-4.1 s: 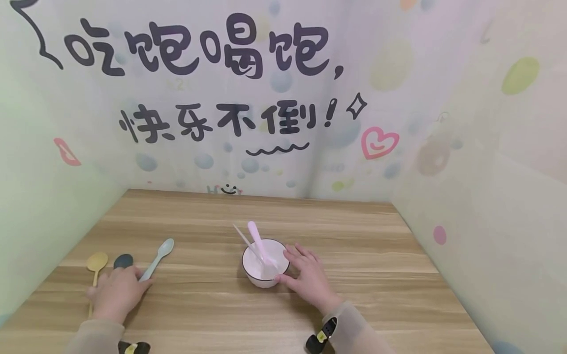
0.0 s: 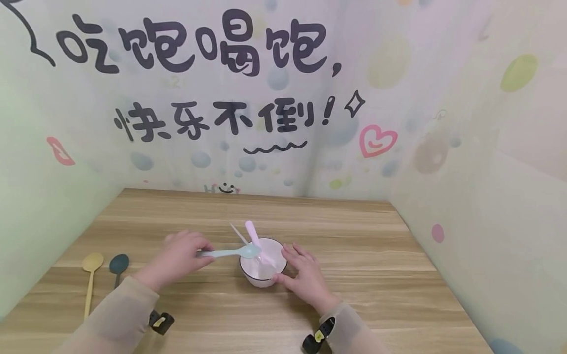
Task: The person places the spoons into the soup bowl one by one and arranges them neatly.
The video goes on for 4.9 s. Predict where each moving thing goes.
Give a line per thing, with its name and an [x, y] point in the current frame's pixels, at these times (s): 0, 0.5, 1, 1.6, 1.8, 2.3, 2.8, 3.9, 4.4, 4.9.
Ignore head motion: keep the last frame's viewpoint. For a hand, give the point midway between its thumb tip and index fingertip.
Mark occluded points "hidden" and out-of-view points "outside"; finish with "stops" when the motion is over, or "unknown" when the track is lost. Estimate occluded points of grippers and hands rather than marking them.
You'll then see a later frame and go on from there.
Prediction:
light blue spoon: [228, 253] [238, 254] [245, 257] [249, 258] [250, 258] [251, 257] stops
left hand: [213, 257] [224, 256] [232, 255] [238, 254] [239, 254] [240, 253] [242, 252] [242, 245] [242, 241] [235, 241]

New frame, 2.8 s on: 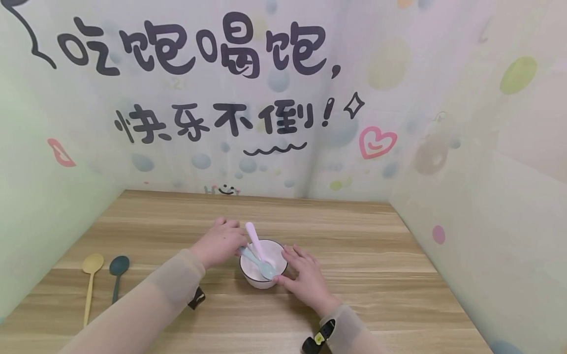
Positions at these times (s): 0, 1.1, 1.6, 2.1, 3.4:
left hand: [242, 254] [242, 246] [242, 243] [235, 242] [181, 250]

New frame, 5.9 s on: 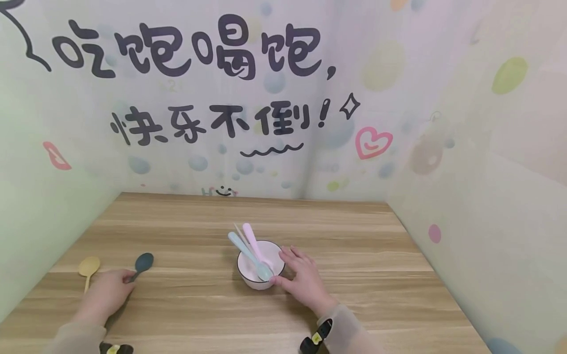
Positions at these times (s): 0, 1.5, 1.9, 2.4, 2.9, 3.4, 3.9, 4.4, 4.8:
dark teal spoon: [136, 275] [169, 270] [173, 269] [176, 264] [183, 255] [187, 247] [198, 249] [215, 251] [225, 254]
left hand: [135, 278] [161, 282] [160, 283] [165, 274] [170, 267] [172, 259] [182, 257] [199, 254] [210, 254]

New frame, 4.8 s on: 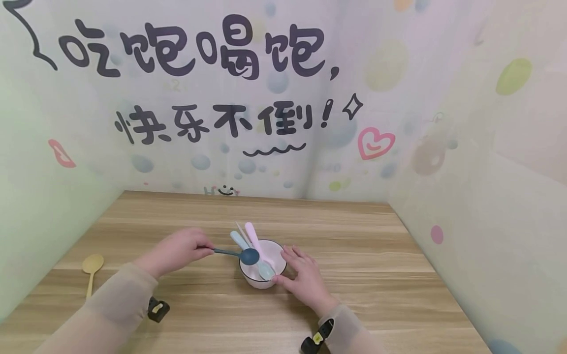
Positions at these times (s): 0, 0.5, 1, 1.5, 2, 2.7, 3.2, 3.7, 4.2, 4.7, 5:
dark teal spoon: [229, 253] [236, 256] [241, 257] [244, 259] stops
left hand: [213, 253] [221, 253] [227, 254] [233, 255] [235, 256] [237, 257] [237, 256] [236, 253] [224, 250] [210, 251] [198, 254]

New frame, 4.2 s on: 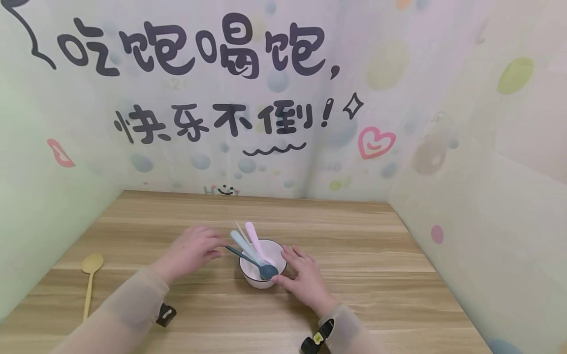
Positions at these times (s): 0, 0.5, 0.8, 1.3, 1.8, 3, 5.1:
yellow spoon: [89, 288] [89, 288] [89, 288] [89, 288] [89, 288] [89, 288] [127, 273]
left hand: [224, 250] [210, 251] [198, 254] [178, 257] [160, 255] [101, 266] [118, 287]

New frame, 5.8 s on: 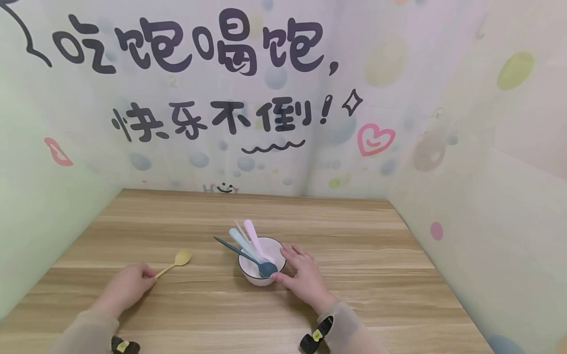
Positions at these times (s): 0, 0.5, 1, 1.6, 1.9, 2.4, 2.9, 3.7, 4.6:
yellow spoon: [163, 271] [161, 273] [161, 271] [161, 254] [165, 248] [182, 246] [200, 247] [221, 254] [231, 260]
left hand: [155, 278] [150, 284] [148, 282] [148, 265] [152, 259] [168, 255] [185, 254] [208, 258] [220, 261]

